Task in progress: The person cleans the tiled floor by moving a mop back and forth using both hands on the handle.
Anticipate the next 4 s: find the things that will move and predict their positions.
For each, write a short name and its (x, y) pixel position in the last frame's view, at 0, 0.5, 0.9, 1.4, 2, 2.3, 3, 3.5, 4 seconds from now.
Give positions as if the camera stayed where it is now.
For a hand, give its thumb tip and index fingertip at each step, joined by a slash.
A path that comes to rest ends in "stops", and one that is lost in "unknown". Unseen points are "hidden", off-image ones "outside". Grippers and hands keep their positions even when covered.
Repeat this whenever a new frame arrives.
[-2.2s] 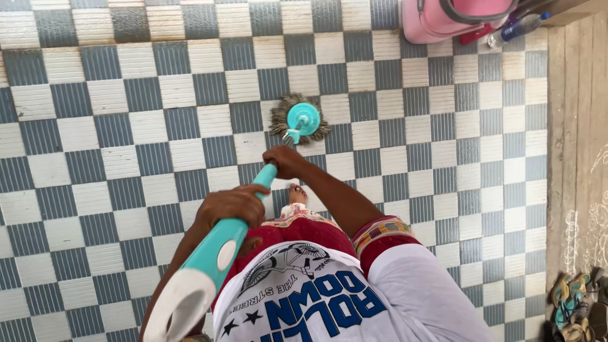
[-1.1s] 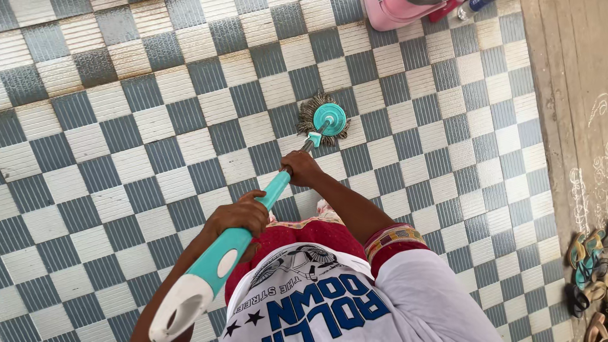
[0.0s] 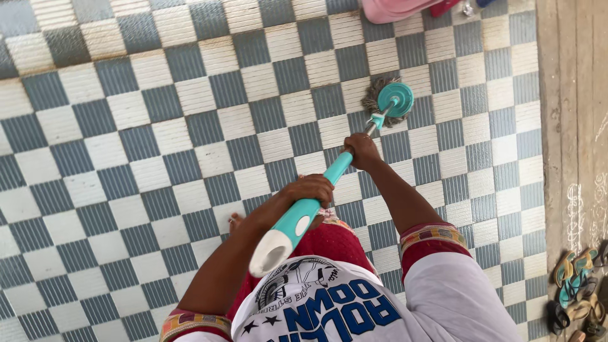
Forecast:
turquoise spin mop: (342, 161) (192, 226) (171, 251) (297, 222) (266, 246) (173, 282) (148, 304) (255, 269) (180, 299)
left hand: (323, 217)/(324, 209) (161, 319)/(149, 312) outside (282, 299)/(282, 289) (236, 330)/(237, 318) outside outside outside outside
right hand: (343, 150)/(349, 149) (206, 204)/(215, 197) (187, 226)/(197, 217) (303, 201)/(306, 195) (277, 217)/(285, 213) (196, 244)/(205, 238) (167, 263)/(172, 256) (270, 238)/(269, 231) (207, 259)/(212, 253)

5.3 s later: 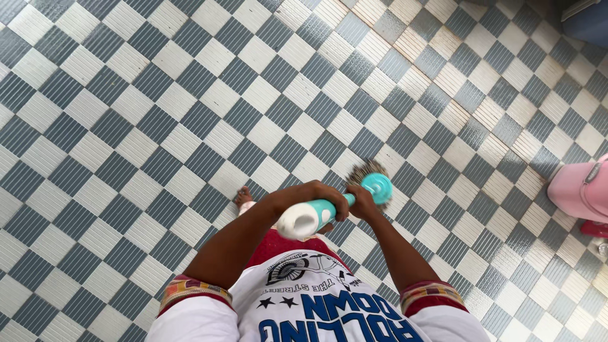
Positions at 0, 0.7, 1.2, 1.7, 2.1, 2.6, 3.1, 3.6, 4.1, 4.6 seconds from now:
turquoise spin mop: (348, 199) (246, 139) (198, 115) (265, 152) (291, 166) (204, 120) (158, 90) (218, 115) (250, 124) (145, 64)
left hand: (327, 231)/(340, 221) (202, 169)/(206, 151) (169, 173)/(174, 143) (231, 198)/(243, 178) (252, 194)/(264, 181) (144, 148)/(146, 127) (116, 139)/(117, 107) (169, 152)/(177, 129) (196, 135)/(205, 119) (64, 76)/(65, 50)
right hand: (341, 204)/(346, 196) (258, 153)/(263, 147) (209, 122)/(216, 117) (271, 159)/(277, 154) (296, 175)/(303, 171) (223, 133)/(231, 131) (175, 101)/(182, 97) (231, 130)/(237, 127) (264, 148)/(269, 139) (177, 89)/(184, 87)

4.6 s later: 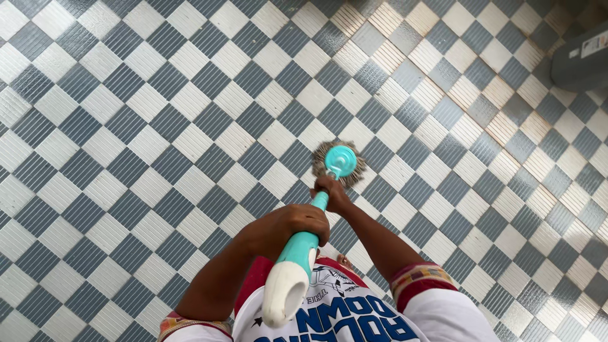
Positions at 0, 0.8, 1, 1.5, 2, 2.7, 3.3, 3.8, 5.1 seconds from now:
turquoise spin mop: (320, 200) (334, 201) (357, 211) (330, 197) (235, 132) (289, 179) (272, 169) (159, 84) (194, 95)
left hand: (311, 265)/(320, 246) (326, 252)/(337, 238) (345, 253)/(356, 237) (310, 231)/(315, 219) (207, 188)/(212, 163) (250, 226)/(267, 210) (219, 188)/(228, 176) (115, 117)/(106, 90) (241, 130)/(236, 122)
right hand: (312, 194)/(319, 193) (325, 199)/(331, 194) (347, 214)/(352, 207) (326, 200)/(334, 197) (241, 137)/(249, 137) (288, 183)/(296, 179) (281, 180)/(288, 179) (179, 102)/(185, 98) (213, 173)/(213, 153)

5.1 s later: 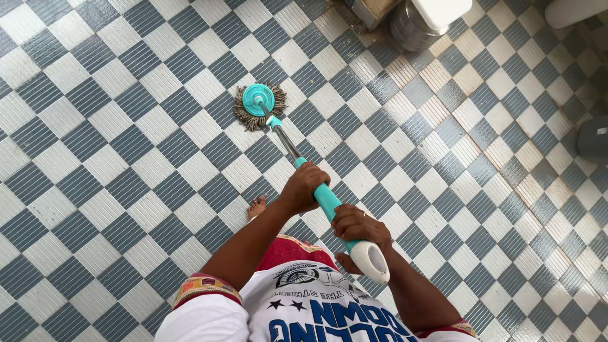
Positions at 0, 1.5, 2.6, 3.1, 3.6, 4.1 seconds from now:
turquoise spin mop: (301, 164) (299, 146) (246, 91) (272, 119) (319, 165) (268, 121)
left hand: (325, 191)/(325, 186) (339, 173)/(333, 170) (273, 115)/(273, 105) (300, 143)/(298, 139) (358, 184)/(350, 181) (296, 145)/(295, 134)
right hand: (333, 256)/(341, 240) (356, 211)/(364, 195) (275, 155)/(279, 135) (313, 186)/(316, 168) (393, 228)/(399, 210) (312, 183)/(317, 164)

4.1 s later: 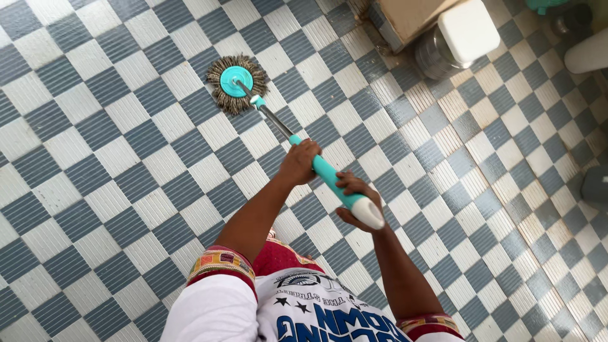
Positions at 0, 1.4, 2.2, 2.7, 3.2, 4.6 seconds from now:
turquoise spin mop: (295, 142) (351, 199) (258, 112) (278, 142) (364, 212) (179, 171)
left hand: (317, 165)/(318, 155) (379, 220)/(379, 212) (284, 133)/(283, 129) (306, 164)/(305, 161) (373, 224)/(372, 209) (178, 211)/(164, 201)
right hand: (335, 211)/(343, 193) (439, 281)/(449, 265) (300, 177)/(306, 158) (329, 211)/(334, 195) (423, 303)/(464, 245) (180, 161)/(189, 155)

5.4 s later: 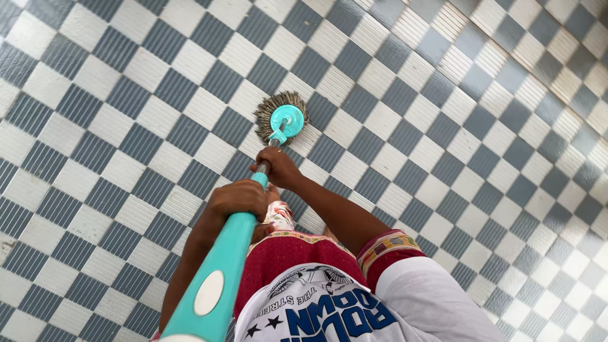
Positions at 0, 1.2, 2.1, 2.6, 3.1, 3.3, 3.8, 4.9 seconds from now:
turquoise spin mop: (259, 180) (322, 234) (183, 215) (275, 254) (372, 294) (377, 299) (312, 295) (331, 328)
left hand: (276, 226)/(264, 220) (296, 303)/(292, 295) (182, 276)/(173, 271) (274, 326)/(269, 320) outside outside outside outside
right hand: (250, 170)/(261, 164) (318, 212)/(326, 212) (184, 192)/(192, 186) (270, 227)/(279, 223) (360, 262)/(367, 262) (370, 271)/(377, 271) (315, 259)/(320, 260) (321, 287)/(328, 284)

